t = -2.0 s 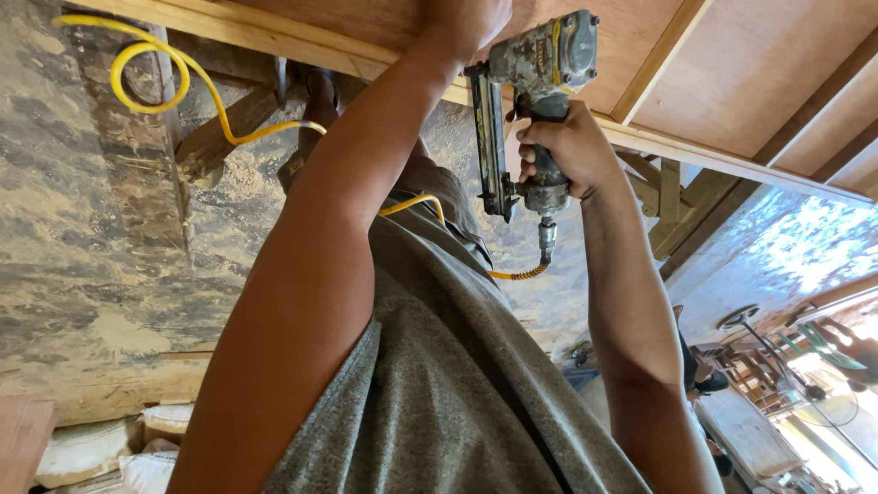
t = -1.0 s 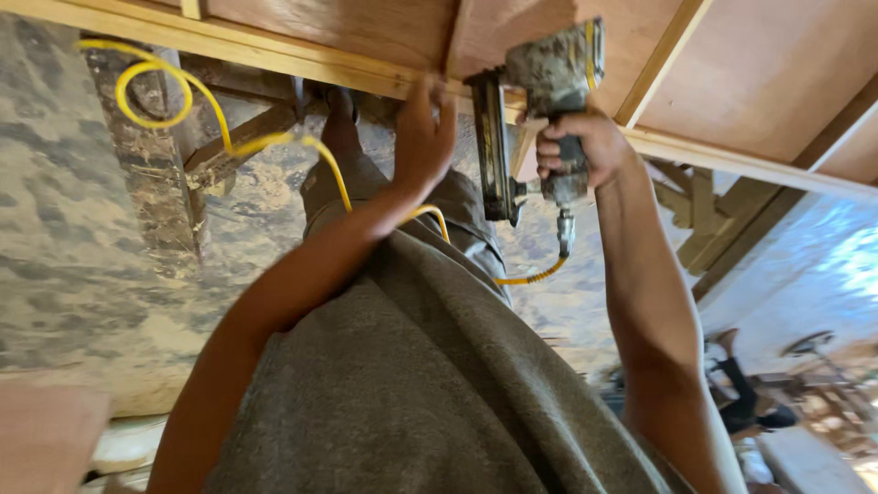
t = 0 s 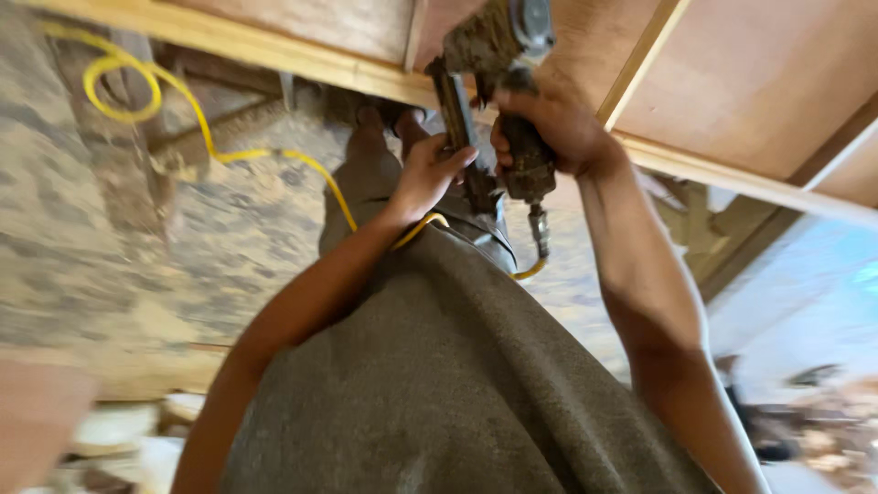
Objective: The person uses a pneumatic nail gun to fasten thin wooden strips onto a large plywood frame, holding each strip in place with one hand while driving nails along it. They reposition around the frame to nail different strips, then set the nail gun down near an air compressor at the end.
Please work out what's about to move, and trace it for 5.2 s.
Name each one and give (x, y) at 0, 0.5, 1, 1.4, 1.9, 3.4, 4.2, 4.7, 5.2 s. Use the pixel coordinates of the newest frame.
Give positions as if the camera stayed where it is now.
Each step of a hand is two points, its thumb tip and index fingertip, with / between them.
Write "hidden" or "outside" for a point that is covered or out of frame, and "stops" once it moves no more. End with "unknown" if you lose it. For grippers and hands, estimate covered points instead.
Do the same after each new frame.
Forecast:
pneumatic nail gun: (501, 96) (426, 12) outside (514, 40) (636, 243) (657, 166) (636, 149) (652, 145) (623, 96)
left hand: (470, 149)/(471, 150) (459, 72)/(488, 65) (474, 58)/(505, 77) (518, 127)/(526, 135) (606, 88)/(602, 61) (635, 64)/(625, 16) (577, 184)/(574, 189) (600, 188)/(595, 188) (639, 143)/(654, 146)
right hand: (497, 92)/(480, 102) outside/(386, 23) outside/(385, 9) (477, 85)/(497, 84) (617, 262)/(618, 238) (642, 182)/(639, 178) (649, 167)/(640, 164) (671, 159)/(657, 158) (591, 79)/(606, 112)

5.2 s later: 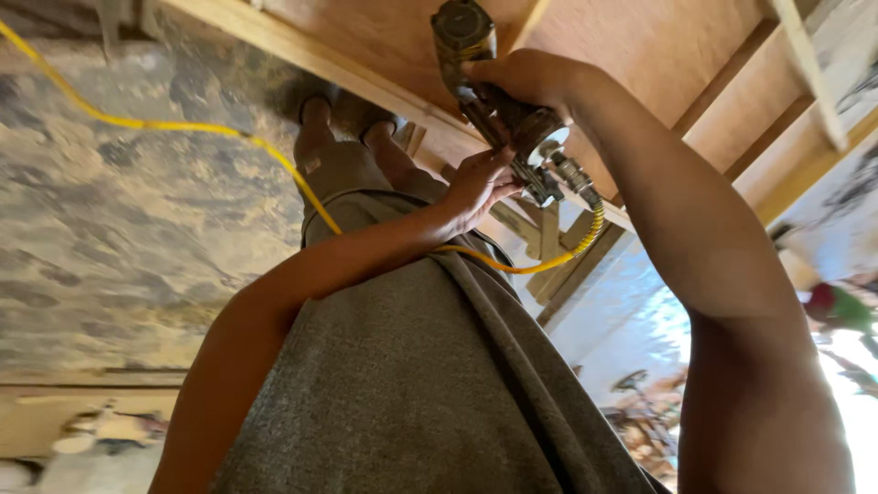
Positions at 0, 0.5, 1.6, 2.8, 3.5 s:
pneumatic nail gun: (497, 99) (509, 101) (602, 281) outside (698, 227)
yellow coiled air hose: (178, 126) (178, 126) (268, 333) hidden hidden
left hand: (508, 147)/(520, 154) (517, 152)/(531, 159) (314, 308)/(274, 318) unknown
right hand: (469, 71)/(482, 108) (473, 65)/(489, 104) (605, 286)/(600, 277) outside (702, 252)/(709, 222)

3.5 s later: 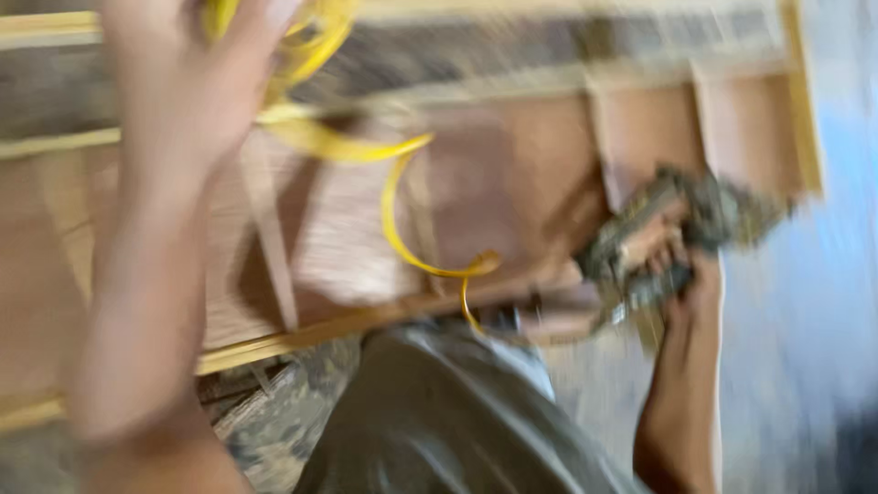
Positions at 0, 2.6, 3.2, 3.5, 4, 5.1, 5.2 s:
pneumatic nail gun: (665, 236) (677, 251) (660, 257) (662, 259) (672, 240) (700, 241) (744, 247)
yellow coiled air hose: (336, 140) (658, 205) stops
left hand: (302, 71)/(297, 74) (603, 226)/(588, 230) (637, 292)/(639, 303) (642, 292)/(644, 303) (682, 270)/(683, 277) (706, 281)/(695, 281) (704, 295)/(693, 295)
right hand: (684, 251)/(673, 225) (699, 220)/(675, 257) (693, 217)/(662, 264) (696, 218)/(666, 267) (672, 206)/(680, 245) (717, 211)/(712, 251) (768, 222)/(746, 262)

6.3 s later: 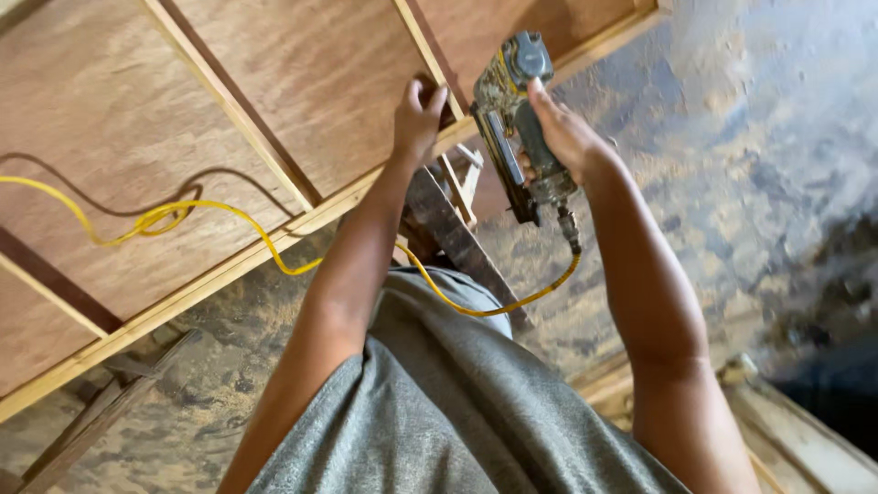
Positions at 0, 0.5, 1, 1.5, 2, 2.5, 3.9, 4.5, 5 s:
pneumatic nail gun: (521, 121) (506, 108) (503, 106) (506, 112) (502, 115) (519, 111) (540, 100) (480, 101) (485, 107)
left hand: (451, 78)/(432, 77) (463, 83)/(429, 60) (462, 87)/(439, 64) (463, 90)/(442, 73) (465, 92)/(444, 73) (461, 95)/(440, 94) (541, 147)/(547, 163) (525, 106)/(541, 116) (520, 118)/(536, 129)
right hand: (537, 83)/(517, 128) (505, 56)/(507, 114) (503, 57)/(506, 118) (508, 62)/(508, 117) (499, 65)/(505, 123) (528, 54)/(524, 111) (543, 38)/(554, 115) (418, 94)/(482, 110) (443, 105)/(498, 122)

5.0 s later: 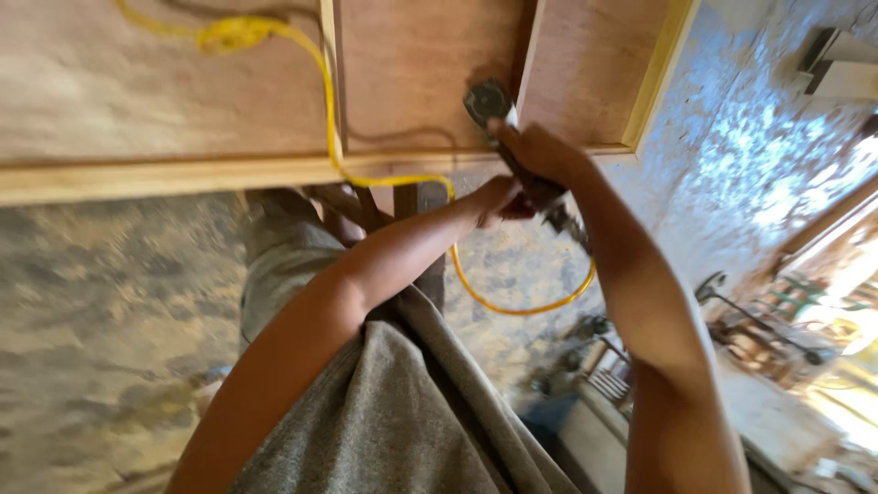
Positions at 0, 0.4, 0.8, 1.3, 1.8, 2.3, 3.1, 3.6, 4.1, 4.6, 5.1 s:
pneumatic nail gun: (519, 148) (481, 256) (484, 325) (485, 372) (535, 336) (608, 300) (761, 96) outside outside hidden hidden
yellow coiled air hose: (329, 117) (329, 117) (329, 117) (273, 183) (331, 173) (496, 146) (603, 21) outside outside outside outside
left hand: (539, 173)/(543, 188) (425, 257)/(411, 249) (336, 315)/(340, 285) (341, 238)/(348, 232) (320, 180)/(330, 173) (547, 116)/(544, 140) (630, 9)/(633, 3) outside outside unknown
right hand: (495, 126)/(519, 165) (488, 256)/(482, 255) (492, 319)/(489, 321) (493, 368)/(491, 364) (544, 334)/(541, 334) (618, 295)/(616, 295) (777, 75)/(772, 75) outside outside unknown

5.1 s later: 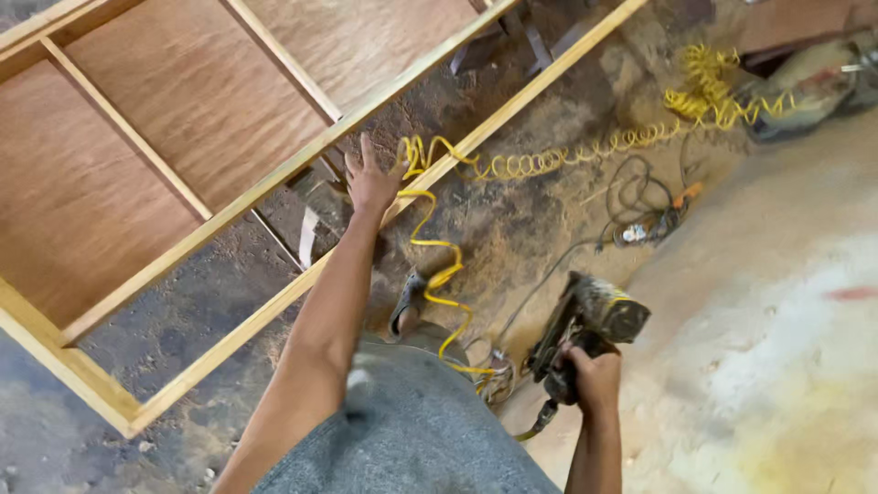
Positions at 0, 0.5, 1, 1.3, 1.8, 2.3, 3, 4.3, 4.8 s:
pneumatic nail gun: (583, 332) (555, 244) (534, 235) (537, 262) (544, 303) (512, 224) (325, 208) (225, 206) (242, 201)
yellow coiled air hose: (418, 226) (431, 183) (432, 186) (436, 174) (439, 184) (457, 177) (413, 156) stops
left hand: (407, 161)/(364, 126) (430, 216)/(434, 182) (426, 227)/(433, 214) (387, 256)/(395, 243) (461, 178)/(467, 182) (493, 336)/(488, 336) (259, 225)/(270, 215) (210, 202)/(187, 195) (209, 203)/(189, 196)
right hand: (570, 348)/(566, 345) (545, 267)/(545, 269) (531, 260)/(536, 268) (523, 280)/(532, 279) (527, 332)/(526, 336) (504, 253)/(505, 249) (328, 233)/(326, 228) (231, 217)/(234, 221) (250, 211)/(253, 211)

